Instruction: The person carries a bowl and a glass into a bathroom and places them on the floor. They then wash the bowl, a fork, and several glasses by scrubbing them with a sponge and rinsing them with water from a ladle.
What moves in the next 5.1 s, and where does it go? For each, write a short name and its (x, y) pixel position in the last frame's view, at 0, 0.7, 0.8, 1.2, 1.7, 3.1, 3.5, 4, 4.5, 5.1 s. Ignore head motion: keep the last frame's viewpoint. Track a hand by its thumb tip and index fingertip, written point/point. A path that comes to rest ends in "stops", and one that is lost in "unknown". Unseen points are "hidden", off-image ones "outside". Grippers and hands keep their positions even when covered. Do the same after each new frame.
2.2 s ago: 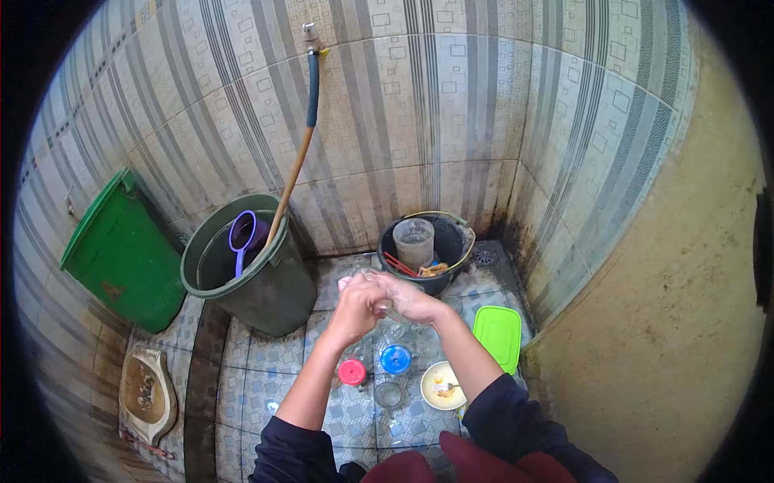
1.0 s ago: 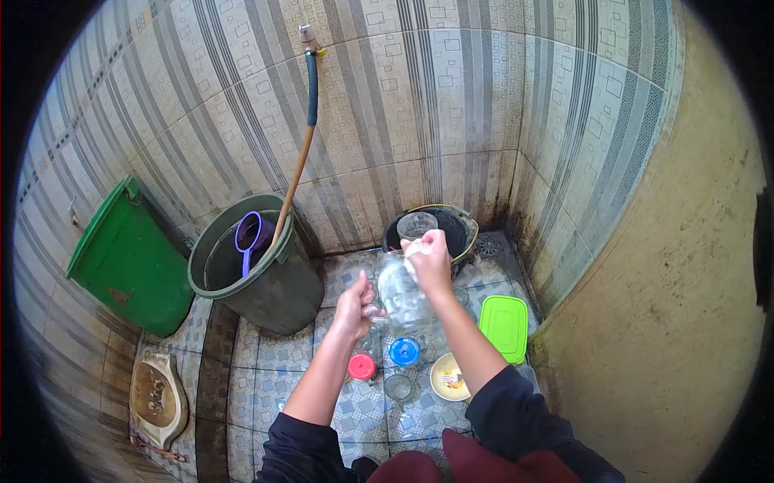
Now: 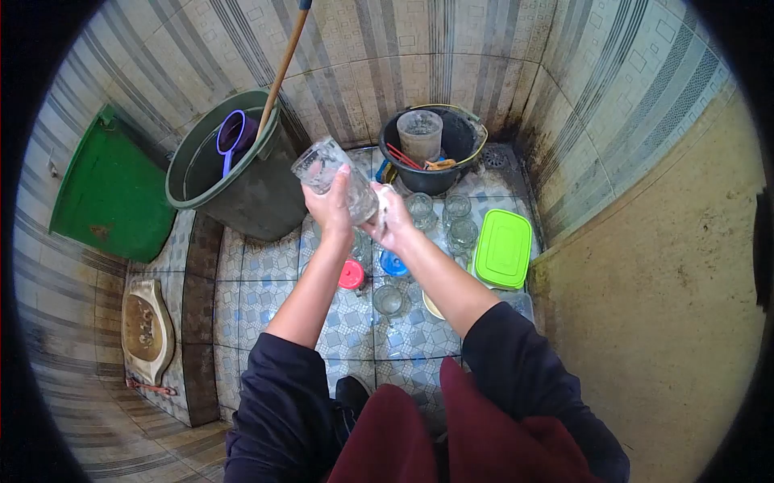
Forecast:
large clear glass mug: (335, 181) (351, 323) (354, 327) (365, 327) stops
soapy sponge: (379, 215) (504, 318) (487, 321) (489, 322) (422, 206) (346, 222) (366, 193) (375, 206) (365, 226) (368, 208)
red round lid: (351, 274) (351, 274) (351, 274) (351, 274) (351, 274) (336, 215) (349, 218) (381, 264) (384, 302) (384, 302)
left hand: (347, 168)/(325, 164) (360, 339)/(345, 312) (361, 342)/(348, 314) (374, 342)/(358, 314) (373, 344)/(357, 314) (324, 203)/(347, 202) (327, 198)/(346, 197) (390, 272)/(383, 249) (333, 286)/(312, 287) (308, 268)/(306, 276)
right hand: (372, 186)/(364, 184) (494, 328)/(504, 319) (484, 329)/(492, 313) (490, 324)/(493, 318) (423, 231)/(445, 228) (332, 218)/(342, 221) (349, 195)/(360, 191) (361, 204)/(374, 207) (356, 241)/(367, 232) (371, 223)/(380, 207)

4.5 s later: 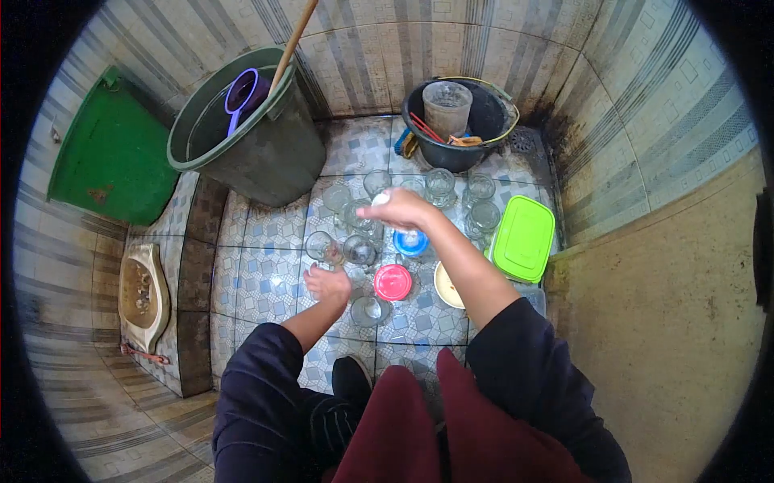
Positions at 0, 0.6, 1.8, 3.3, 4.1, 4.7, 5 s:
glass mug with red logo: (322, 248) (318, 253) (410, 163) (405, 158) (396, 164) (314, 148) (248, 197)
soapy sponge: (381, 199) (388, 179) (422, 155) (455, 109) (466, 106) (522, 271) (504, 319)
left hand: (339, 261)/(317, 260) (314, 240)/(311, 247) (422, 181)/(410, 161) (356, 131)/(363, 149) (389, 152)/(404, 150) (282, 129)/(322, 126) (219, 188)/(260, 170)
right hand: (370, 215)/(382, 206) (388, 197)/(400, 180) (419, 151)/(407, 142) (430, 98)/(441, 118) (433, 106)/(436, 100) (505, 282)/(518, 276) (495, 266)/(504, 242)

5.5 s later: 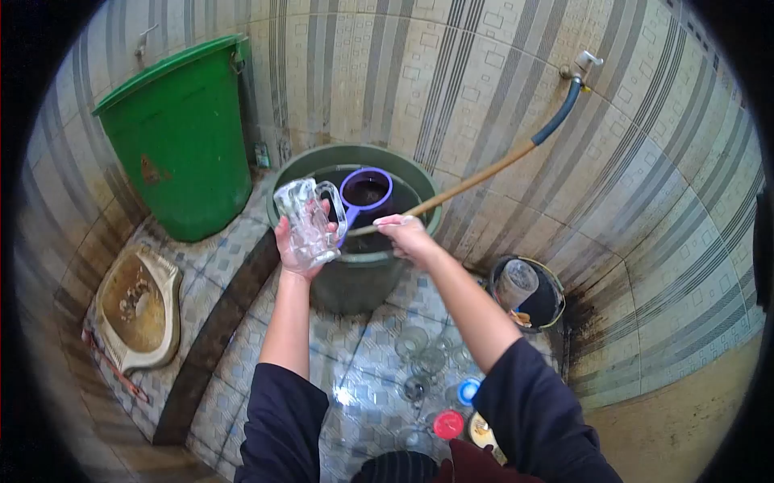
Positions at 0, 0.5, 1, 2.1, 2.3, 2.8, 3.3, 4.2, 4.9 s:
glass mug with red logo: (307, 222) (299, 213) (305, 212) (510, 353) (516, 359) (525, 346) (512, 346) (519, 347) (507, 356)
purple plastic ladle: (365, 190) (370, 190) (374, 170) (559, 308) (571, 309) (571, 309) (562, 313) (559, 312) (553, 311)
left hand: (278, 219)/(313, 197) (274, 211)/(300, 192) (280, 206)/(305, 191) (520, 342)/(522, 350) (524, 343)/(527, 350) (529, 364)/(520, 335) (518, 335)/(519, 335) (519, 362)/(520, 329) (516, 346)/(509, 336)
right hand: (381, 225)/(378, 226) (343, 219)/(343, 227) (381, 185)/(380, 195) (547, 350)/(550, 350) (553, 350)/(554, 352) (551, 347)/(553, 350) (546, 355)/(549, 358) (546, 358)/(552, 359) (542, 362)/(553, 362)

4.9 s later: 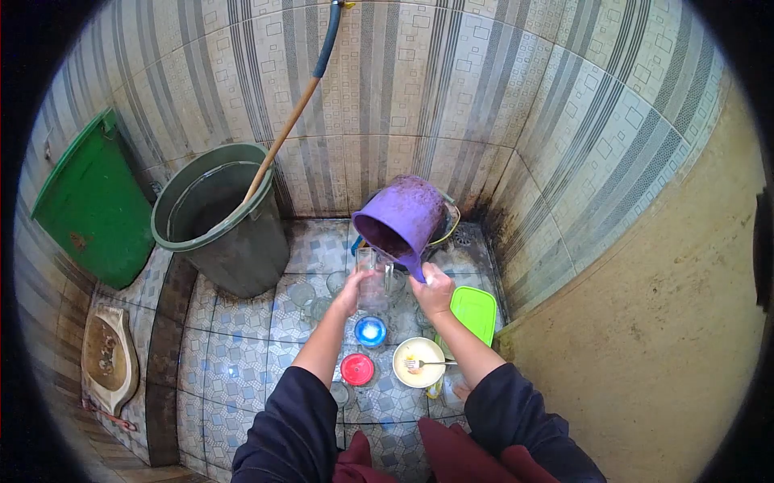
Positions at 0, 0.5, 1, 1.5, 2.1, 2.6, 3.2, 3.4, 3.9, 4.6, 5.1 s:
glass mug with red logo: (374, 281) (343, 281) (333, 275) (323, 269) (390, 301) (396, 296) (375, 278) (372, 305) (267, 341) (193, 424) (195, 425)
purple plastic ladle: (398, 220) (347, 169) (206, 210) (223, 151) (377, 203) (387, 186) (399, 230) (399, 226) (318, 237) (187, 342) (211, 310)
left hand: (372, 268)/(374, 262) (332, 257)/(357, 272) (281, 255)/(302, 260) (307, 244)/(336, 253) (396, 271)/(409, 287) (404, 280)/(395, 283) (383, 292)/(363, 265) (376, 279)/(382, 289) (255, 327)/(277, 335) (205, 421)/(188, 429) (234, 416)/(223, 435)
right hand: (413, 276)/(423, 273) (358, 223)/(367, 211) (219, 212)/(223, 211) (247, 184)/(260, 188) (374, 258)/(376, 254) (382, 239)/(391, 249) (417, 273)/(433, 272) (419, 269)/(433, 270) (346, 280)/(360, 286) (216, 363)/(228, 364) (243, 344)/(258, 345)

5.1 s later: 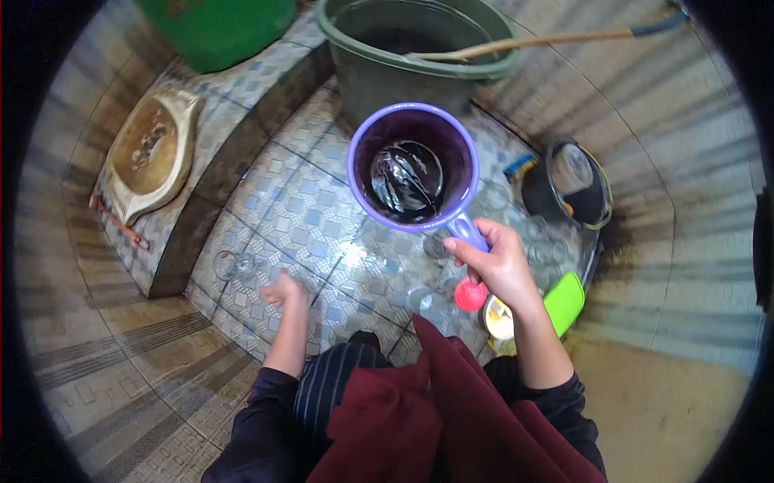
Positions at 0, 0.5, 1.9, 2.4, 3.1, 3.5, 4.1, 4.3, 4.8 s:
large clear glass mug: (424, 302) (430, 304) (471, 217) (507, 199) (564, 247) (555, 243) (534, 232) (530, 241) (549, 232)
purple plastic ladle: (412, 167) (525, 244) (421, 35) (546, 17) (632, 182) (609, 193) (597, 197) (592, 203) (606, 211)
left hand: (286, 270)/(260, 286) (432, 324)/(433, 291) (484, 173)/(496, 205) (519, 169)/(520, 189) (577, 227)/(578, 246) (574, 237)/(566, 237) (550, 228)/(541, 212) (550, 216)/(551, 238) (555, 253)/(553, 214)
right hand: (451, 243)/(462, 251) (541, 310)/(553, 307) (448, 47)/(449, 52) (561, 80)/(556, 88) (608, 242)/(611, 235) (596, 256)/(600, 250) (591, 263)/(595, 257) (590, 270)/(593, 263) (601, 279)/(608, 276)

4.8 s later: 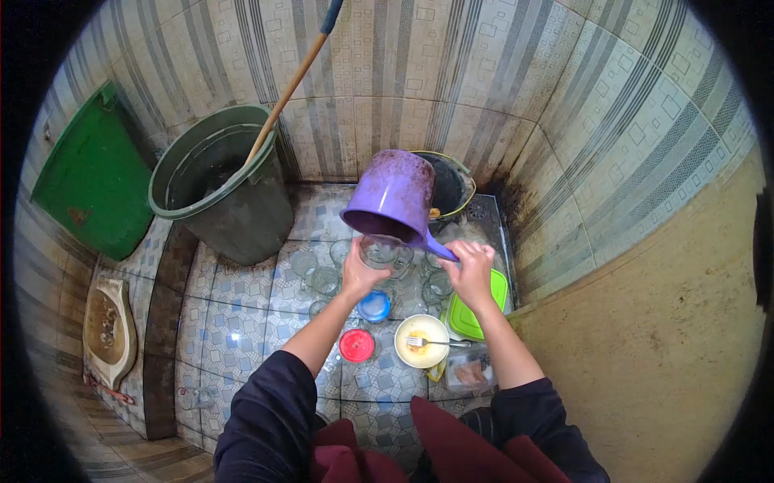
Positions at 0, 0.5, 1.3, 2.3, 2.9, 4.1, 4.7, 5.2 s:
large clear glass mug: (382, 252) (381, 267) (245, 253) (399, 273) (367, 242) (193, 358) (196, 405) (207, 410)
purple plastic ladle: (391, 199) (416, 181) (206, 166) (339, 163) (351, 167) (249, 271) (233, 292) (328, 266)
left hand: (391, 268)/(369, 237) (387, 257)/(378, 242) (242, 232)/(268, 236) (396, 236)/(411, 246) (386, 260)/(355, 230) (223, 351)/(199, 355) (220, 404)/(200, 413) (291, 375)/(275, 362)
right hand: (440, 260)/(447, 251) (454, 250)/(462, 242) (224, 168)/(229, 169) (357, 235)/(358, 210) (409, 220)/(402, 203) (311, 305)/(298, 286) (293, 322)/(281, 302) (387, 329)/(380, 301)

